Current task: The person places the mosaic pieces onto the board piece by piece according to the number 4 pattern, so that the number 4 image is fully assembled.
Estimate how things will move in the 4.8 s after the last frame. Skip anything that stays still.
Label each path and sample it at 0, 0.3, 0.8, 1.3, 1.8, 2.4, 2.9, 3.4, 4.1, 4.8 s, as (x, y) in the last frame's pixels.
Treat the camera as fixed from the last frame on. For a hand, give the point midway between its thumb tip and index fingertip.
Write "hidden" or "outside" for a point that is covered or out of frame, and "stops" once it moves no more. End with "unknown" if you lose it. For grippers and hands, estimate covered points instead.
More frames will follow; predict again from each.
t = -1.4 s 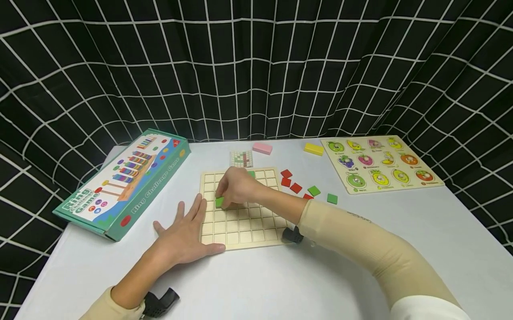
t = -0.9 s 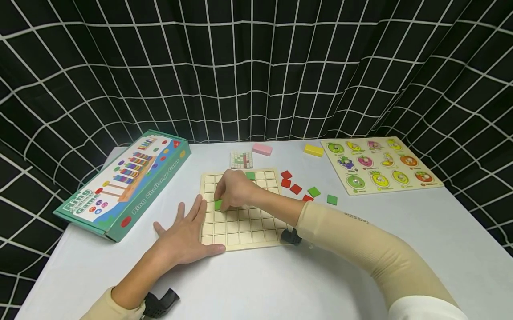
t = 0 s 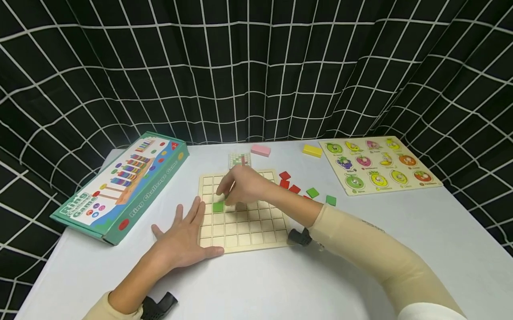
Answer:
right hand: (228, 200) (241, 191) (271, 183) (301, 182) (321, 190) (333, 196) (334, 200) (331, 201) stops

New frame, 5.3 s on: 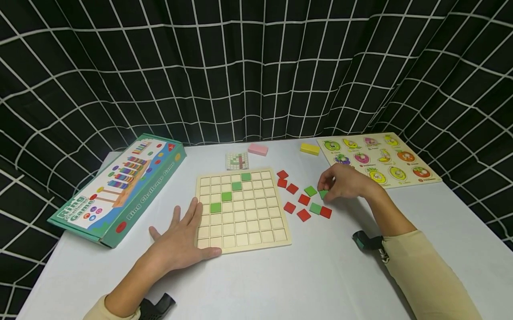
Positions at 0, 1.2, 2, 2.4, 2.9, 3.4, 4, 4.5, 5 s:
green square tile: (323, 194) (308, 188) (278, 192) (257, 193) (237, 204) (223, 212) (217, 216) stops
right hand: (325, 197) (313, 188) (281, 193) (262, 195) (241, 205) (228, 213) (222, 218) stops

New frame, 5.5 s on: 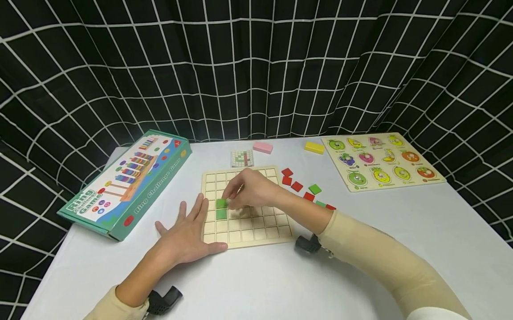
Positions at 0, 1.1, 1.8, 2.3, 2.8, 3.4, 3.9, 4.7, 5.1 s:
light green square tile: (315, 189) (315, 189) (315, 189) (315, 189) (315, 189) (314, 188) (313, 186) (304, 187) (295, 188)
right hand: (232, 205) (306, 179) (315, 184) (317, 190) (318, 190) (317, 190) (316, 187) (307, 187) (297, 189)

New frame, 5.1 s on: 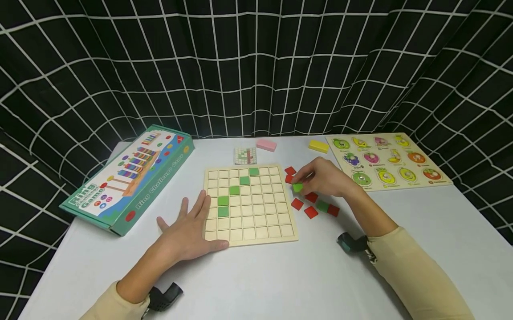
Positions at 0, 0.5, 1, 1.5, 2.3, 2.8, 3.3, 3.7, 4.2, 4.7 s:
light green square tile: (298, 188) (280, 188) (264, 191) (253, 196) (239, 208) (235, 209) stops
right hand: (300, 188) (284, 191) (268, 193) (258, 199) (245, 210) (241, 212) (239, 213) (241, 210) (254, 200) (284, 190)

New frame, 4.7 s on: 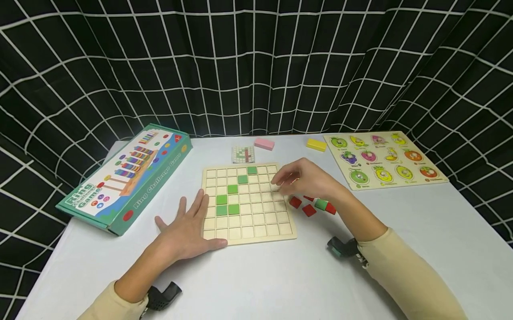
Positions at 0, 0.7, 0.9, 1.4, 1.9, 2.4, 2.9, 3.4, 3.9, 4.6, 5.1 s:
green square tile: (321, 204) (321, 204) (321, 204) (320, 203) (321, 198) (322, 193) (323, 193) (321, 189) (316, 186) (301, 184) (282, 187)
right hand: (282, 188) (316, 195) (320, 197) (324, 203) (324, 200) (325, 195) (325, 195) (325, 190) (321, 187) (305, 185) (287, 189)

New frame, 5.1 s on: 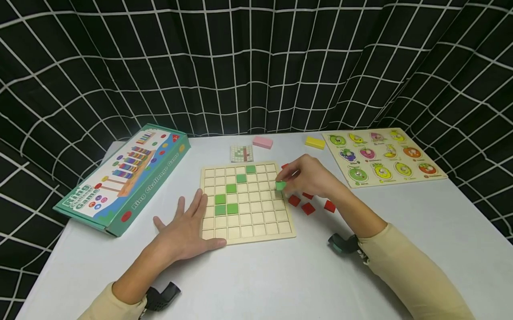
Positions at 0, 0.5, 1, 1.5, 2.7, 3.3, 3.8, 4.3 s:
green square tile: (281, 186) (264, 190) (253, 195) (246, 203) (243, 207) stops
right hand: (285, 188) (268, 191) (259, 196) (252, 204) (249, 208) (256, 190) (269, 170) (282, 165)

